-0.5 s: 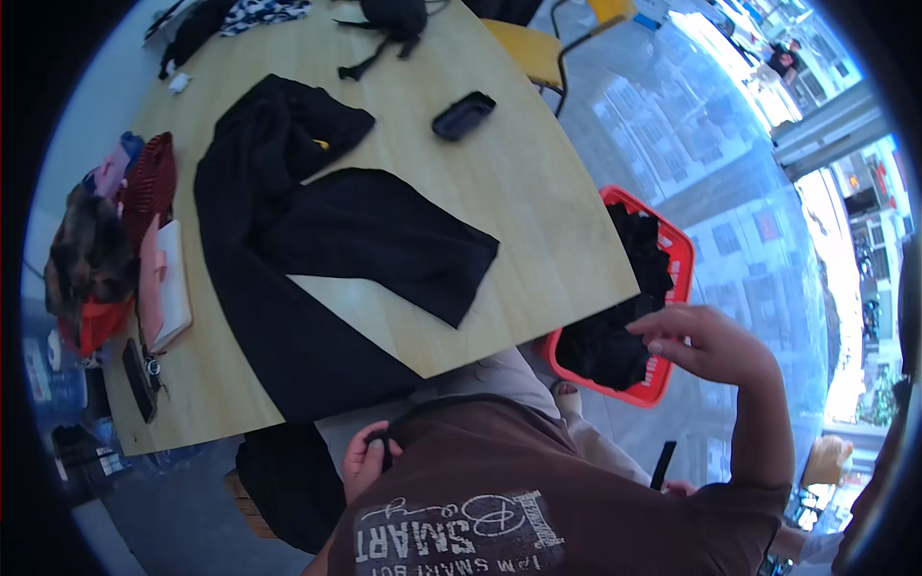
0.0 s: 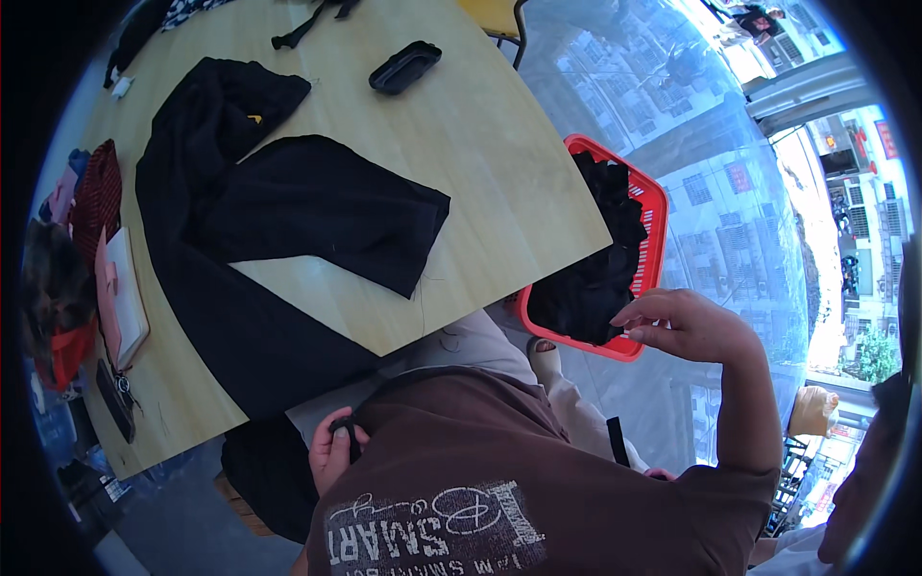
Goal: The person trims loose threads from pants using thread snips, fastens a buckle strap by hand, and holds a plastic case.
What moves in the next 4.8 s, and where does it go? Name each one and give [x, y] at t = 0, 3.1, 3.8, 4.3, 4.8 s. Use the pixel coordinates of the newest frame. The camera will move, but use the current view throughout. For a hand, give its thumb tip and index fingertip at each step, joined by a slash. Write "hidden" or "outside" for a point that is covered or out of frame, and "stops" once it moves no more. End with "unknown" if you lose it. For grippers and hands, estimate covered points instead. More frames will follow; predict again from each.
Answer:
black buckle strap: [346, 431] hidden [342, 413] [343, 410] [349, 416]

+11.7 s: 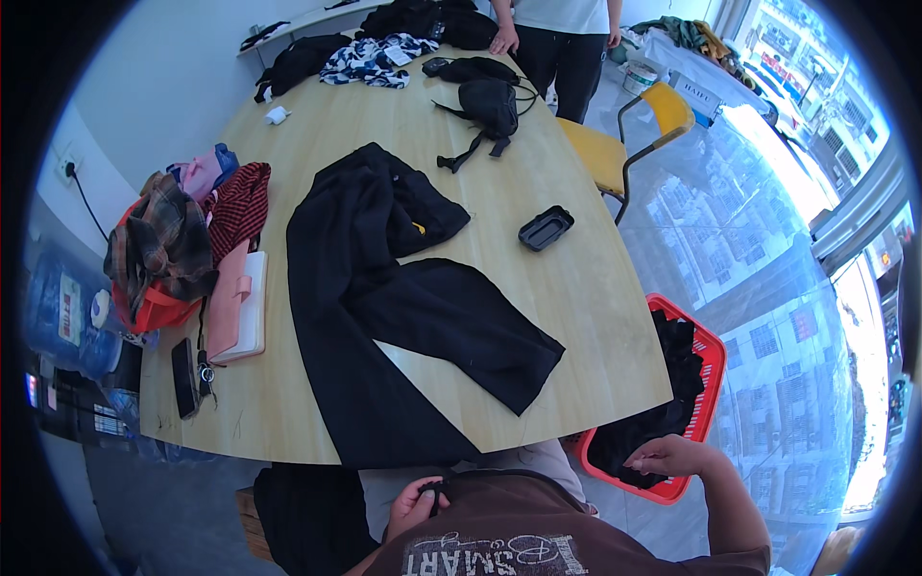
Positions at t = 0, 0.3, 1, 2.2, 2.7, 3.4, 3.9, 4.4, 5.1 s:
right hand: [640, 464]/[632, 466] [640, 463]/[632, 466] [636, 486]/[617, 471] outside outside [655, 447]/[643, 434] [665, 448]/[654, 438] [656, 470]/[648, 466] [647, 512]/[642, 512]

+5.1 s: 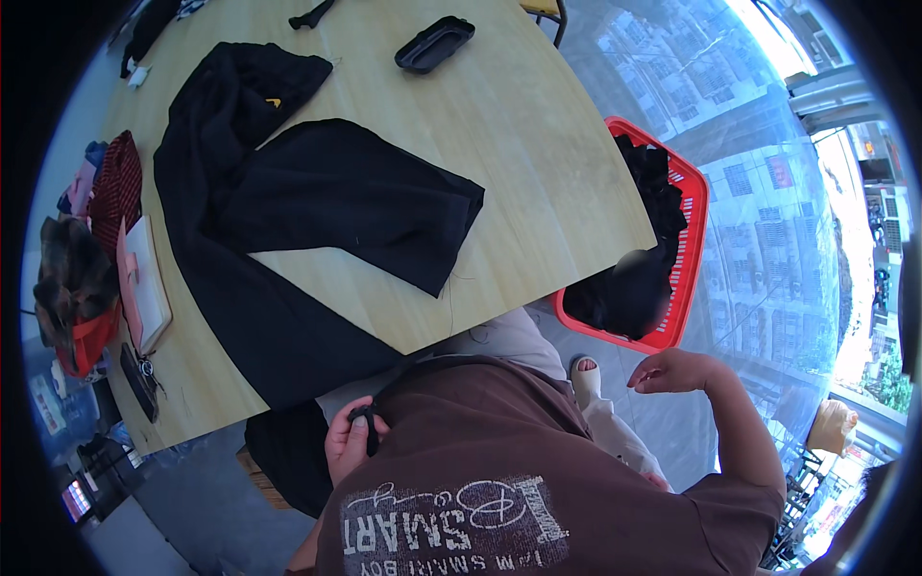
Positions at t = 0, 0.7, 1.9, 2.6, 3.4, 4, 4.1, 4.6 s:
black buckle strap: [364, 419] [368, 419] [373, 415] [372, 417] [357, 419] [357, 422] [357, 423] [321, 437]
right hand: [641, 388]/[635, 387] [627, 409]/[622, 410] [627, 444]/[619, 441] [627, 442]/[617, 439] [635, 428]/[632, 425] [651, 421]/[651, 418] [656, 420]/[656, 418] [688, 341]/[682, 343]

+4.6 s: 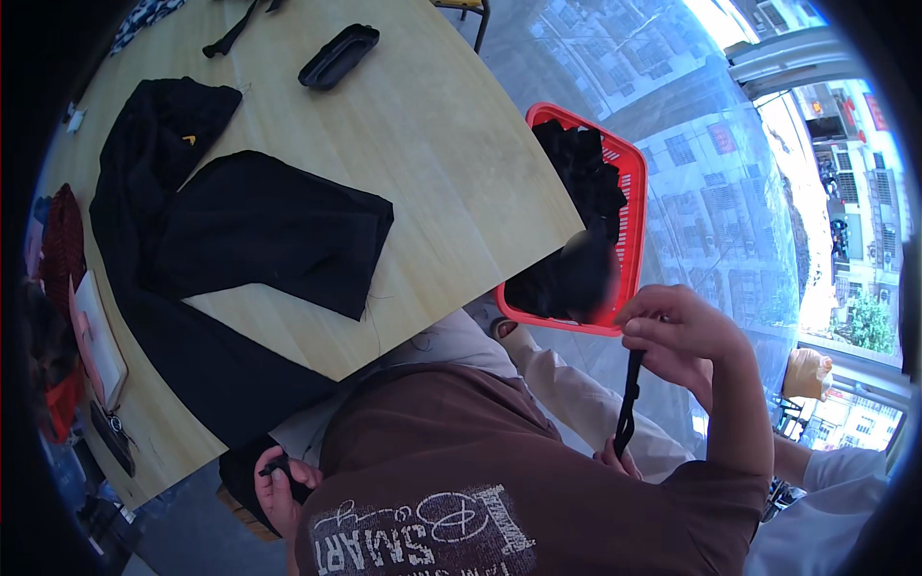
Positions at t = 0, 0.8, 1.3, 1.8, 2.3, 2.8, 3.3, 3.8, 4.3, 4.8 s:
black buckle strap: [279, 468] [318, 441] [311, 438] [388, 422] [392, 425] [400, 426] [399, 442] [407, 435] [405, 449] [405, 449]
left hand: [276, 470]/[276, 445] [308, 447]/[311, 424] [287, 452]/[280, 427] [360, 447]/[351, 419] [363, 450]/[354, 420] [378, 446]/[367, 413] [350, 488]/[344, 460] [354, 508]/[356, 494] [299, 459]/[298, 451] [324, 426]/[323, 420]
right hand: [631, 328]/[626, 330] [491, 395]/[472, 377] [420, 425]/[417, 412] [415, 442]/[390, 414] [412, 443]/[379, 411] [405, 448]/[374, 408] [446, 436]/[410, 416] [509, 419]/[490, 418] [409, 367]/[403, 360] [404, 299]/[405, 290]

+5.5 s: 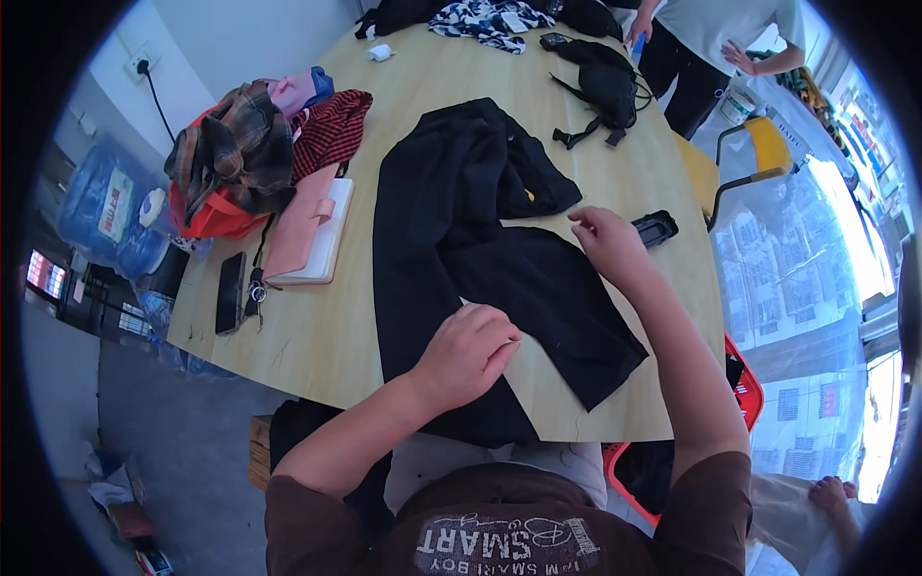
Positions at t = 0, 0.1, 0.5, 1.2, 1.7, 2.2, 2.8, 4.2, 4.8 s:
black pants: [454, 248] [454, 248] [454, 248] [471, 268] [480, 257] [465, 255] [479, 273] [568, 354] [465, 253]
yellow thread snips: [529, 196] [529, 196] [567, 232] [640, 312] [664, 374] [644, 386] [613, 410] [624, 420] [611, 416]
left hand: [510, 345]/[514, 339] [518, 354]/[522, 346] [489, 390]/[494, 379] [460, 347]/[463, 310] [518, 319]/[520, 310] [574, 405]/[575, 397] [564, 403]/[570, 401] outside/[355, 541] [566, 421]/[570, 413]
right hand: [583, 230]/[577, 223] [555, 203]/[548, 194] [525, 198]/[526, 180] [640, 309]/[629, 315] [660, 382]/[657, 368] [635, 401]/[627, 378] [615, 424]/[616, 397] [630, 430]/[631, 405] [621, 427]/[618, 405]

